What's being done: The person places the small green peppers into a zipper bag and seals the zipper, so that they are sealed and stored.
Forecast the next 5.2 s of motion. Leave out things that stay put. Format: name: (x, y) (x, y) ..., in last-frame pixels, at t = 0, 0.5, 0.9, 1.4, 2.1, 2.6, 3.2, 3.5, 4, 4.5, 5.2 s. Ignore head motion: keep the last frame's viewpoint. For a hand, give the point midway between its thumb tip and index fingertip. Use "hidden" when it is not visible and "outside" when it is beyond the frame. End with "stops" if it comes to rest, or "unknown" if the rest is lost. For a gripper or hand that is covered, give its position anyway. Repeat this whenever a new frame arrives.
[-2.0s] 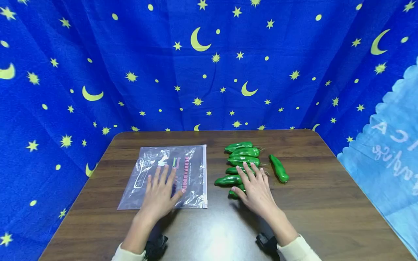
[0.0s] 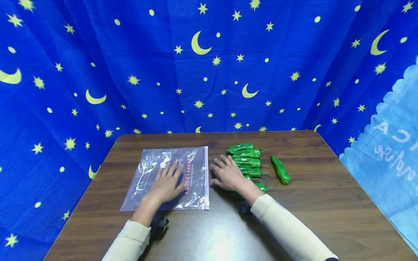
right hand: (210, 173) (208, 174) (208, 175) (207, 176) (200, 174) (197, 173) stops

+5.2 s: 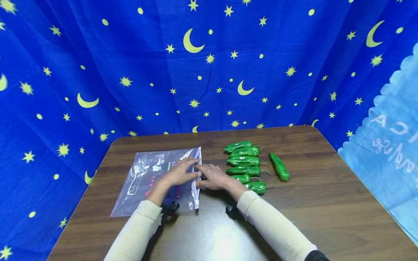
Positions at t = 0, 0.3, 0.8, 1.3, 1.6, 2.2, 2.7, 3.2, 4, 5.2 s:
small green pepper: (255, 188) (255, 188) (255, 188) (255, 188) (255, 188) (255, 188) (255, 188) (255, 188) (241, 194) (247, 199)
left hand: (198, 167) (198, 167) (192, 168) (185, 169) (184, 169) (182, 170) (181, 169) (178, 168) (177, 167) (176, 165)
right hand: (192, 175) (192, 175) (192, 175) (192, 177) (192, 176) (195, 172) (215, 168) (235, 173) (248, 188) (255, 194)

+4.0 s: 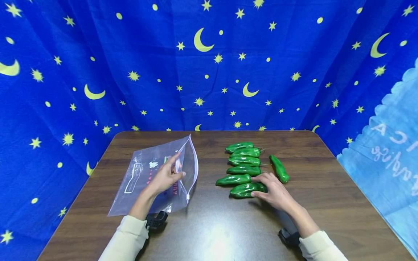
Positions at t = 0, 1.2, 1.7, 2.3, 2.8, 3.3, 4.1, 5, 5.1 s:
small green pepper: (248, 191) (253, 195) (254, 195) (252, 189) (238, 173) (222, 168) (207, 169) (202, 170) (200, 170)
right hand: (250, 187) (256, 194) (258, 194) (255, 190) (241, 175) (223, 169) (210, 168) (205, 170) (204, 170)

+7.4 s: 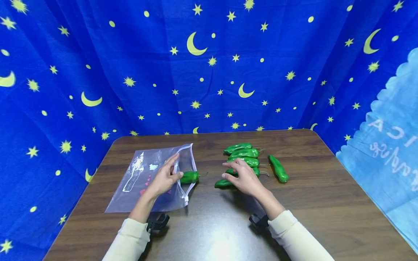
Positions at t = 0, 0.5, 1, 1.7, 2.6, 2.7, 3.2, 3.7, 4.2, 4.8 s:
small green pepper: (228, 183) (228, 183) (233, 180) (233, 183) (239, 186) (238, 186) (225, 178) (218, 175) (207, 172) (201, 170)
right hand: (220, 170) (237, 172) (240, 178) (240, 183) (246, 185) (244, 184) (233, 178) (225, 175) (215, 173) (204, 170)

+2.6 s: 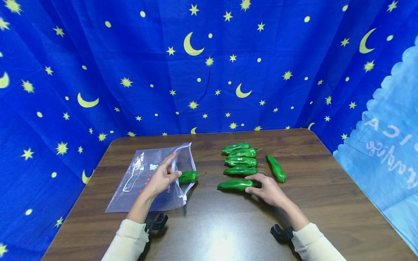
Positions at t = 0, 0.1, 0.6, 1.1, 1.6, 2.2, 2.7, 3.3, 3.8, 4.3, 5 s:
small green pepper: (236, 186) (235, 186) (222, 179) (215, 175) (205, 172) (198, 171) (193, 171) (190, 172) (185, 175) (182, 176) (182, 176)
right hand: (244, 185) (242, 184) (231, 178) (223, 175) (213, 173) (202, 171) (195, 171) (191, 172) (189, 172) (205, 170) (226, 169)

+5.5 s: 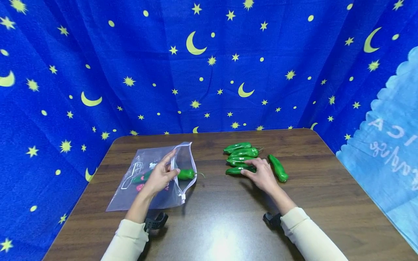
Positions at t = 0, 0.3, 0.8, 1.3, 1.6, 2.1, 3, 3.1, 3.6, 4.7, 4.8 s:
clear zipper bag: (153, 176) (154, 176) (154, 176) (154, 176) (154, 176) (154, 177) (158, 175) (160, 175) stops
small green pepper: (241, 171) (242, 171) (244, 173) (244, 174) (240, 174) (224, 174) (212, 176) (209, 176) (202, 176) (192, 174) (191, 175)
right hand: (241, 167) (246, 169) (249, 174) (250, 175) (245, 175) (229, 175) (218, 176) (216, 177) (208, 176) (192, 174) (193, 173)

